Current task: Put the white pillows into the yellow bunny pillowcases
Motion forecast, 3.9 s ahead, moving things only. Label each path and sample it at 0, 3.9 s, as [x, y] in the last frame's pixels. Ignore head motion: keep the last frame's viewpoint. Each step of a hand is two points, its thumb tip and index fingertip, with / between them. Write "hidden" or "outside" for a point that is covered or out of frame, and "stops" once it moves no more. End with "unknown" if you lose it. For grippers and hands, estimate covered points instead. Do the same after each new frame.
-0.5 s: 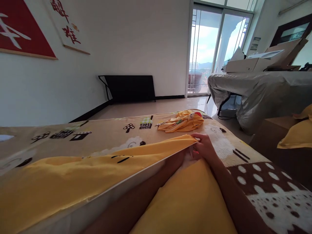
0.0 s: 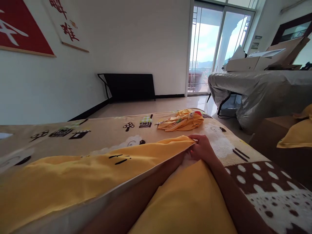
right hand: [192, 146]/[183, 141] [189, 38]/[188, 49]

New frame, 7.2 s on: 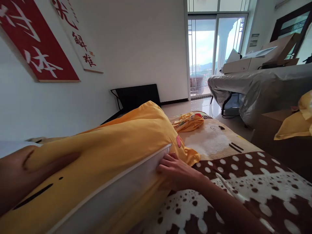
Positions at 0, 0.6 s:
white pillow: [117, 195] [160, 173]
right hand: [160, 189]/[159, 176] [178, 180]/[172, 176]

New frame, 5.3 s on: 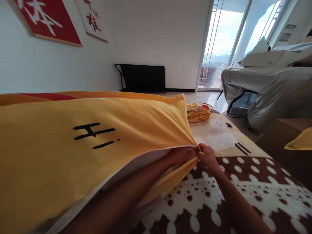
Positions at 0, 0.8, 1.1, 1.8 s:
white pillow: hidden hidden [124, 179] [125, 171]

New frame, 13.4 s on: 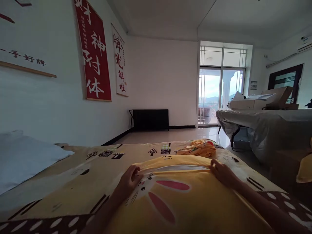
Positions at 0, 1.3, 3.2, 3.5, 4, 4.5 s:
yellow bunny pillowcase: [180, 194] [177, 202] [169, 180] [170, 183] stops
white pillow: [175, 169] [177, 175] [172, 179] [166, 175] [165, 171] [168, 160]
left hand: [144, 174]/[141, 175] [125, 185]/[124, 189] [179, 181]/[186, 180] [225, 182]/[227, 178] [215, 179]/[216, 179] [206, 170]/[205, 167]
right hand: [209, 167]/[209, 170] [153, 196]/[155, 197] [233, 180]/[229, 179] [232, 179]/[228, 179] [231, 173]/[224, 168] [223, 171]/[218, 164]

